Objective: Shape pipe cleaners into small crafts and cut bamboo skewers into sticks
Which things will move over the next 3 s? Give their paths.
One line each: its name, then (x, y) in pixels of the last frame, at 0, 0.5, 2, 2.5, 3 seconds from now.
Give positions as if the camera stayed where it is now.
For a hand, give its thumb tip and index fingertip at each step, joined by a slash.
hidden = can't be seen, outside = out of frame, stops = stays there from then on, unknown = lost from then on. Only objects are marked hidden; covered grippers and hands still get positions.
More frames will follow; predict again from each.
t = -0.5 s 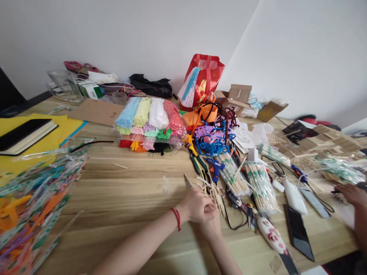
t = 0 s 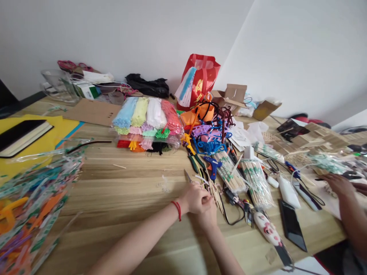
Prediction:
white-handled scissors: hidden hidden (190, 195) (194, 188) hidden
left hand: (212, 202)/(205, 205) (208, 196)/(203, 201) (211, 217)/(207, 220) (209, 210)/(213, 209) (195, 214)/(200, 215)

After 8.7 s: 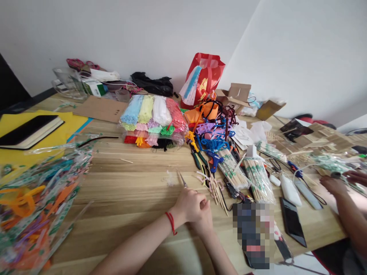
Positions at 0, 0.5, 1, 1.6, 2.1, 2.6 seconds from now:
white-handled scissors: (185, 186) (184, 179) (189, 183) (196, 189) (206, 203) (186, 199)
right hand: (191, 207)/(187, 200) (190, 199)/(188, 190) unknown

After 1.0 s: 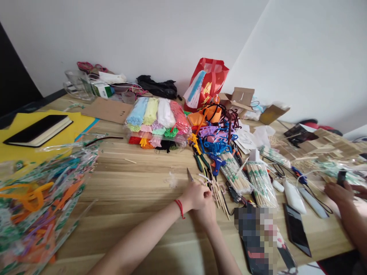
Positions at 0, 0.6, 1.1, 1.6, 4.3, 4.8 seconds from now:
white-handled scissors: (191, 186) (198, 192) (208, 206) (188, 201) (191, 192) (190, 194)
left hand: (209, 195)/(207, 201) (208, 212)/(213, 209) (202, 205)/(197, 183) (168, 183)/(173, 179) (216, 218)/(210, 214) (216, 219)/(212, 216)

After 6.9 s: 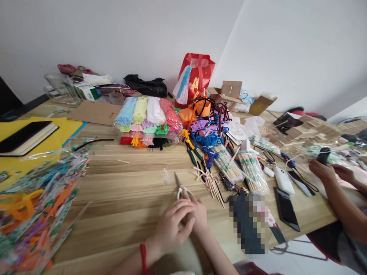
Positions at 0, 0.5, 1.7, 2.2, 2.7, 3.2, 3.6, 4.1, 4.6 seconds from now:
white-handled scissors: (182, 197) (174, 194) (214, 212) (202, 222) (198, 220) (201, 216) (202, 207) (200, 212) (203, 200)
left hand: (192, 221)/(198, 212) (165, 220)/(170, 213) (206, 231)/(203, 201) (173, 194)/(176, 197) (166, 186)/(165, 188) outside/(240, 245) (240, 253)/(234, 226) (240, 265)/(235, 231) unknown

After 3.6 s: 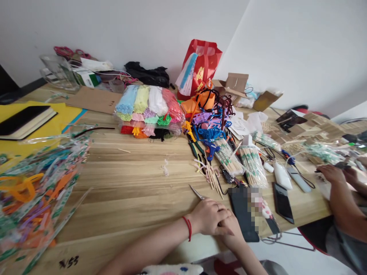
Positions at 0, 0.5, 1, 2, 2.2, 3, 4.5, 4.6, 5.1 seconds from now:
white-handled scissors: (201, 197) (199, 202) (202, 191) (200, 201) (202, 190) (199, 194) (198, 204) (196, 208) (184, 215)
left hand: (236, 240)/(232, 216) (236, 251)/(232, 220) unknown
right hand: (217, 223)/(211, 217) (214, 230)/(208, 218) (215, 220)/(213, 218) (215, 231)/(213, 227) (215, 217)/(213, 213) (216, 222)/(210, 213) (189, 233)/(192, 210) (194, 233)/(195, 211) (189, 206)/(182, 200)

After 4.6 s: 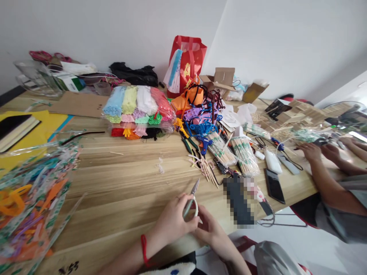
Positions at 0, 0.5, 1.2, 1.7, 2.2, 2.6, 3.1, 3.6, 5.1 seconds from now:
white-handled scissors: (192, 200) (180, 208) (181, 204) (177, 208) (176, 203) (177, 206) (177, 206) (176, 198) (178, 203)
left hand: (195, 219)/(195, 199) (187, 225)/(191, 215) (186, 209)/(190, 205) (181, 214)/(186, 211) (180, 209)/(186, 205) (182, 212)/(186, 209) (182, 212)/(186, 209) (181, 204)/(185, 200) (179, 212)/(178, 213)
right hand: (191, 224)/(191, 203) (185, 200)/(178, 195) (182, 186)/(174, 186) (176, 189)/(169, 189) (175, 185)/(168, 185) (178, 189)/(171, 189) (177, 189)/(171, 189) (178, 181)/(171, 180) (180, 181)/(176, 186)

